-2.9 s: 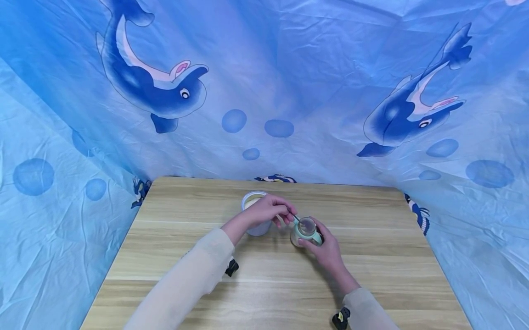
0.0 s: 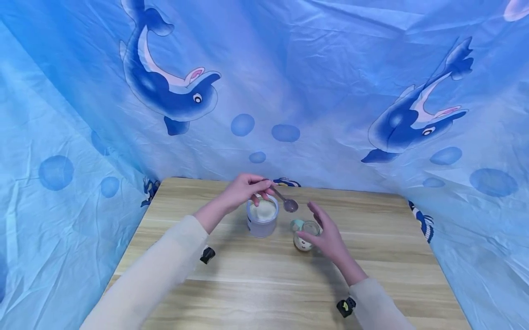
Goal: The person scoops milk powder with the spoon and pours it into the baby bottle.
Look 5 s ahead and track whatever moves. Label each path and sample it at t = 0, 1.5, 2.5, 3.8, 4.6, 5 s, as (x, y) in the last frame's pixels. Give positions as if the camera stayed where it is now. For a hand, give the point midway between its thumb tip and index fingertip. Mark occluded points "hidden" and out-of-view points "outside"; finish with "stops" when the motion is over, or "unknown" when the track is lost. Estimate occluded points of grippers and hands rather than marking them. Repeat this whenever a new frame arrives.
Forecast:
small metal spoon: (282, 197) (252, 198) (252, 203) stops
left hand: (269, 185) (243, 191) (242, 196) (241, 197) (239, 195) (237, 193)
right hand: (299, 218) (266, 214) stops

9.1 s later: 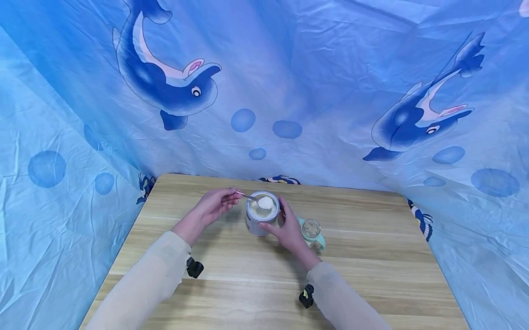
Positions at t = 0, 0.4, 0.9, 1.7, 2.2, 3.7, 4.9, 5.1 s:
small metal spoon: (253, 198) (255, 195) (267, 194) (284, 194) (294, 201) (300, 215) stops
left hand: (232, 191) (234, 188) (244, 185) (263, 185) (272, 191) (282, 206) (285, 207) (286, 208)
right hand: (266, 210) (268, 207) (278, 205) (300, 207) (308, 217) (308, 230) stops

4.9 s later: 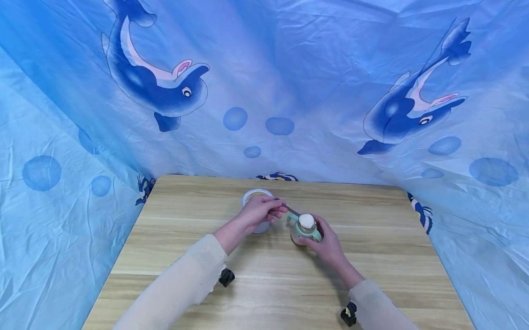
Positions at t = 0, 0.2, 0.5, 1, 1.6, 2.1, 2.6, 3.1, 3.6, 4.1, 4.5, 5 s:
left hand: (279, 204) (279, 204) (280, 204) (281, 204) (284, 204) (286, 206) (287, 205) (287, 205) (289, 205) (292, 207) (289, 211) (287, 212)

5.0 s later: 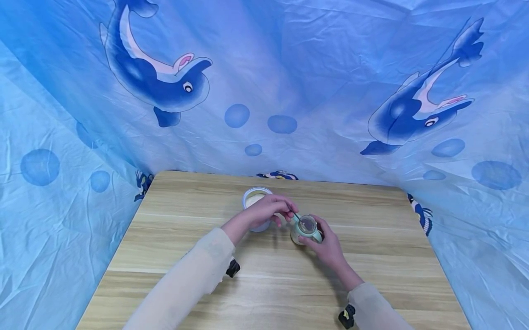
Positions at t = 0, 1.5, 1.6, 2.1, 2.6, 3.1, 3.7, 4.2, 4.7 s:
small metal spoon: (298, 217) (300, 213) (300, 212) (291, 201) (272, 188) (251, 184) (247, 190) (250, 194) (250, 195)
left hand: (289, 212) (291, 201) (290, 199) (278, 187) (258, 175) (240, 174) (235, 181) (237, 187) (236, 189)
right hand: (301, 229) (302, 229) (302, 229) (304, 224) (289, 209) (267, 205) (262, 206) stops

